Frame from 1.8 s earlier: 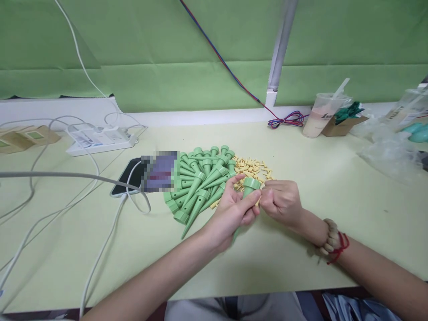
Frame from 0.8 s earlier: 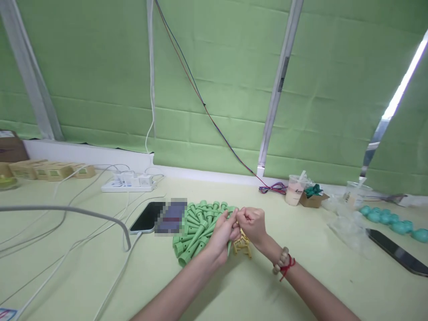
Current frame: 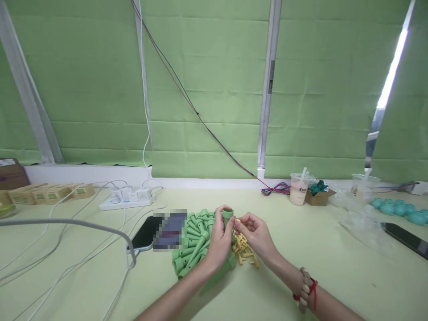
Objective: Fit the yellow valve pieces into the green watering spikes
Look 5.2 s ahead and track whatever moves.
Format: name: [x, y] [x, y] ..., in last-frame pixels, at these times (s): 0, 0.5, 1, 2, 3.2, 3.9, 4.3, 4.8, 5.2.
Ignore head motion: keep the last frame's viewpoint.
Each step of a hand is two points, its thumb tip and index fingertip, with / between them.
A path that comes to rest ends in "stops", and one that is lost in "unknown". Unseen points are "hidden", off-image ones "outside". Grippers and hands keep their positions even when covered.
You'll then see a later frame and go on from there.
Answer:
green watering spike: [228, 219] [230, 228] [232, 230] [229, 229] [229, 237] [229, 237] [227, 234] [229, 239] [231, 236]
yellow valve piece: [237, 221] [238, 233] [240, 235] [238, 231] [236, 233] [235, 233] [234, 234] [236, 229] [240, 235]
left hand: [236, 216]/[232, 211] [237, 224]/[238, 221] [238, 228]/[236, 222] [234, 222]/[236, 222] [231, 223]/[233, 222] [232, 223]/[233, 223] [231, 221]/[231, 225] [230, 221]/[232, 221] [236, 228]/[236, 226]
right hand: [235, 221]/[240, 225] [239, 235]/[242, 240] [238, 236]/[242, 241] [238, 235]/[240, 229] [237, 235]/[236, 233] [237, 235]/[235, 230] [240, 237]/[236, 236] [244, 223]/[240, 223] [236, 238]/[238, 236]

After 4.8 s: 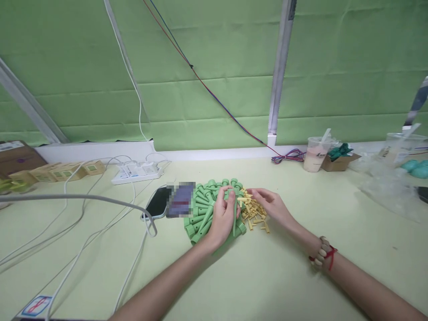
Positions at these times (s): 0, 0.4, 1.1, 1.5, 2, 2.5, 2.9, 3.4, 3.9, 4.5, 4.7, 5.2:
green watering spike: [235, 209] [237, 206] [239, 210] [239, 203] [234, 205] [239, 203] [238, 202] stops
yellow valve piece: [242, 200] [247, 205] [248, 205] [246, 208] [243, 203] [249, 207] [246, 206] [246, 205] [247, 204] [245, 207] [250, 207] [250, 203]
left hand: [235, 192]/[237, 191] [242, 199]/[242, 196] [243, 195]/[243, 196] [246, 199]/[248, 196] [240, 192]/[242, 192] [245, 195]/[248, 195] [245, 198]/[245, 196] [243, 197]/[243, 196] [241, 195]/[245, 194] [245, 197]/[245, 197] [245, 198]/[246, 194] [245, 195]/[246, 192]
right hand: [251, 193]/[246, 193] [242, 208]/[244, 206] [247, 206]/[250, 205] [246, 209]/[249, 210] [244, 204]/[242, 202] [251, 207]/[252, 206] [244, 206]/[247, 208] [241, 207]/[246, 215] [246, 209]/[249, 209] [246, 211]/[251, 215] [244, 213]/[243, 212] [248, 207]/[248, 207]

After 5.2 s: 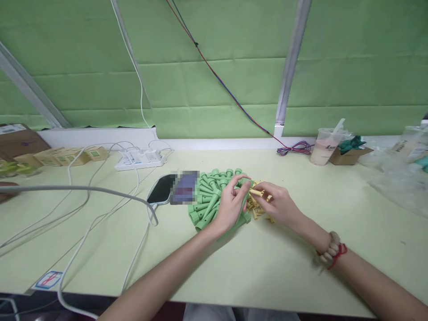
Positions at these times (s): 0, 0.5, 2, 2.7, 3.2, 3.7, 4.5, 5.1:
yellow valve piece: [255, 192] [253, 196] [253, 195] [255, 196] [254, 197] [253, 195] [249, 198] hidden
left hand: [251, 183]/[252, 181] [252, 187]/[250, 185] [250, 185]/[250, 185] [251, 184]/[252, 185] [251, 184]/[251, 184] [250, 187]/[250, 184] [248, 184]/[247, 183] [234, 184]/[230, 176]
right hand: [253, 196]/[252, 196] [250, 197]/[257, 198] [253, 196]/[258, 203] [253, 199]/[258, 198] [253, 197]/[257, 201] [250, 197]/[253, 201] [248, 200]/[250, 202] [264, 185]/[261, 188]

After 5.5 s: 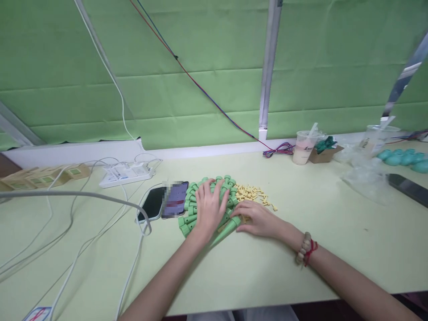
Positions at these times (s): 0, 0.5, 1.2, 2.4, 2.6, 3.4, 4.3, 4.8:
green watering spike: [227, 230] [232, 201] [239, 217] [235, 208] [238, 208] [239, 205] [236, 208] [236, 208]
yellow valve piece: hidden hidden hidden [247, 194] [244, 196] [245, 205] [242, 198] [243, 200]
left hand: [227, 193]/[224, 182] [233, 194]/[235, 188] [237, 200]/[246, 208] [233, 192]/[235, 195] [235, 194]/[233, 197] [246, 208]/[229, 200] [240, 197]/[231, 194] [240, 198]/[234, 193]
right hand: [237, 231]/[231, 219] [246, 207]/[243, 199] [248, 206]/[243, 205] [247, 196]/[246, 194] [246, 199]/[248, 199] [246, 203]/[252, 207] [246, 202]/[244, 206] [245, 199]/[248, 206]

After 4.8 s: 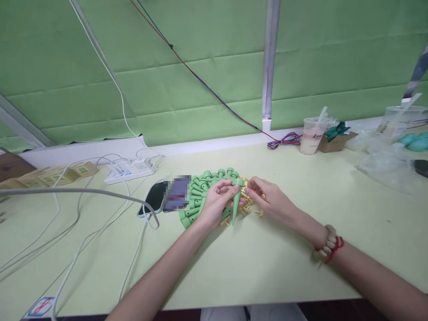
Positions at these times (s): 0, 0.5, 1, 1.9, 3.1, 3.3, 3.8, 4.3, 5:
green watering spike: [236, 199] [247, 207] [243, 194] [244, 200] stops
yellow valve piece: [244, 190] [251, 196] stops
left hand: [241, 188]/[235, 184] [249, 194]/[244, 195] [248, 197]/[236, 188] [246, 191]/[245, 180] [246, 191]/[243, 178] [250, 196]/[247, 181] stops
right hand: [246, 189]/[250, 197] [251, 194]/[256, 207] [250, 184]/[260, 205] [248, 190]/[256, 202] [250, 196]/[252, 192] [252, 195]/[260, 204] [250, 193]/[250, 194] [252, 193]/[257, 211] [248, 196]/[253, 207]

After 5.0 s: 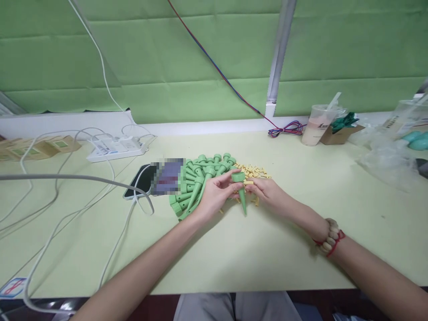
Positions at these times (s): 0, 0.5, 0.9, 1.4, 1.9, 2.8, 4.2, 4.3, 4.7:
green watering spike: [241, 190] [219, 168] [216, 166] [222, 170] [221, 170] [231, 180] [231, 178] [232, 178] [233, 181]
yellow valve piece: [248, 183] [224, 159] [221, 157] [227, 161] [224, 161] [238, 169] [242, 171] [242, 171] [245, 178]
left hand: [245, 184]/[243, 171] [220, 162]/[214, 152] [216, 160]/[209, 150] [223, 163]/[216, 154] [220, 163]/[214, 154] [235, 171]/[228, 161] [232, 173]/[226, 157] [233, 175]/[227, 157] [234, 179]/[231, 158]
right hand: [245, 184]/[248, 196] [229, 221]/[224, 214] [267, 173]/[260, 164] [254, 177]/[252, 177] [257, 169]/[256, 169] [255, 179]/[257, 181] [251, 175]/[245, 172] [250, 177]/[245, 171] [249, 174]/[248, 184]

